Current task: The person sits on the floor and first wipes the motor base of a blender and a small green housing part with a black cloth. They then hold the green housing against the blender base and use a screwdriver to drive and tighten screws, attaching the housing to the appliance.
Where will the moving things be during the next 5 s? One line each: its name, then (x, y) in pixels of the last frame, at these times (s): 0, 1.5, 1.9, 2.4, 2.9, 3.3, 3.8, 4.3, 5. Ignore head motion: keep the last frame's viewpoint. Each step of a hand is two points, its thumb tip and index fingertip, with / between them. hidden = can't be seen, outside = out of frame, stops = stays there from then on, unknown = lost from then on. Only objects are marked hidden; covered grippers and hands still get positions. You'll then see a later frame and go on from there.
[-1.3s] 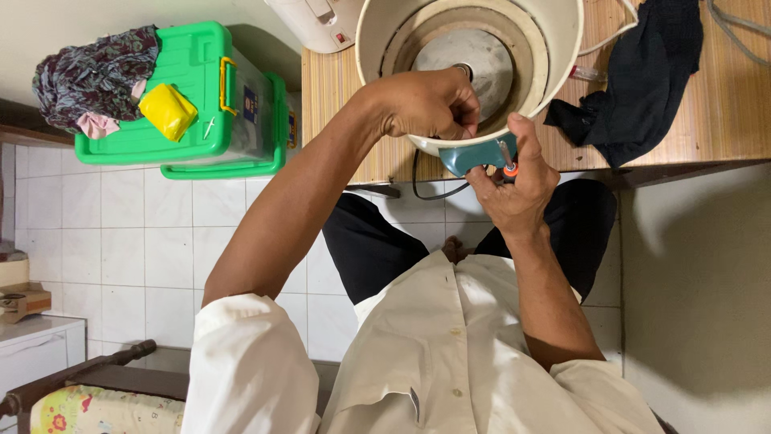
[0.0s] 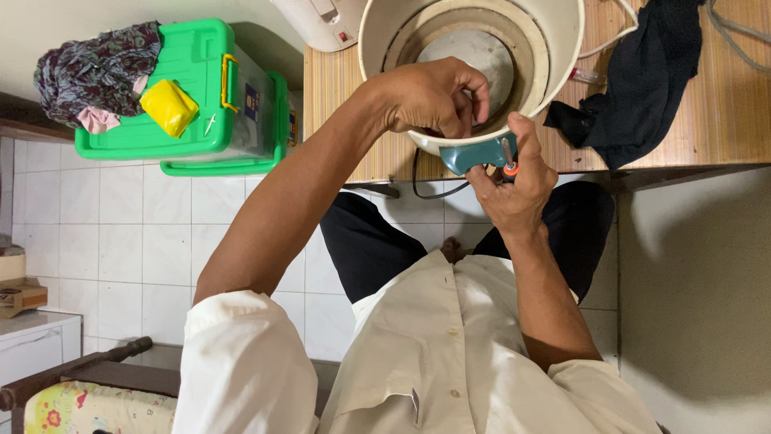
left hand: (455, 146)/(479, 122) (455, 147)/(479, 127) (452, 149)/(480, 121) (466, 149)/(474, 139) (468, 149)/(472, 140) (460, 149)/(470, 140) (453, 146)/(473, 126) (458, 147)/(475, 123) (452, 149)/(479, 124)

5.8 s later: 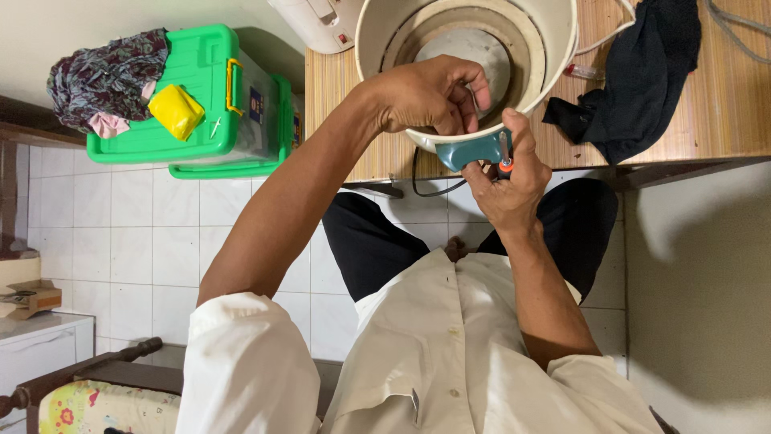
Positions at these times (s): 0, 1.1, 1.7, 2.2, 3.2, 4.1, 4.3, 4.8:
left hand: (451, 144)/(482, 110) (461, 148)/(469, 139) (456, 148)/(467, 139) (453, 147)/(468, 137) (455, 147)/(470, 124) (454, 140)/(467, 124) (451, 142)/(475, 118) (451, 145)/(471, 117)

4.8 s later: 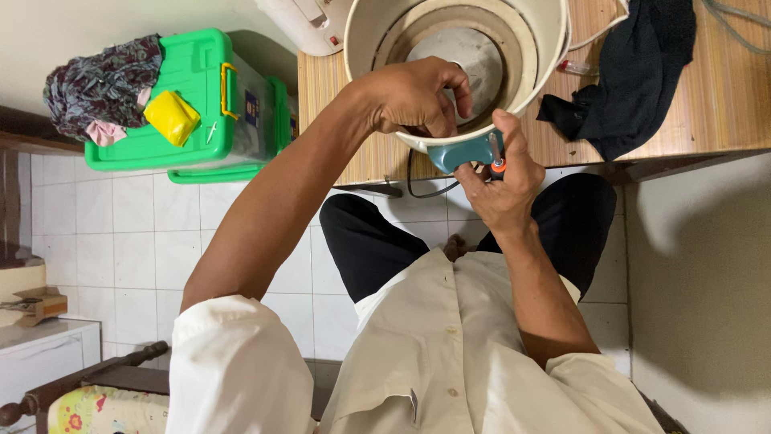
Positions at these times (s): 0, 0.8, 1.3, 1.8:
left hand: (443, 144)/(463, 115) (445, 146)/(463, 119) (443, 144)/(469, 113) (457, 146)/(463, 134)

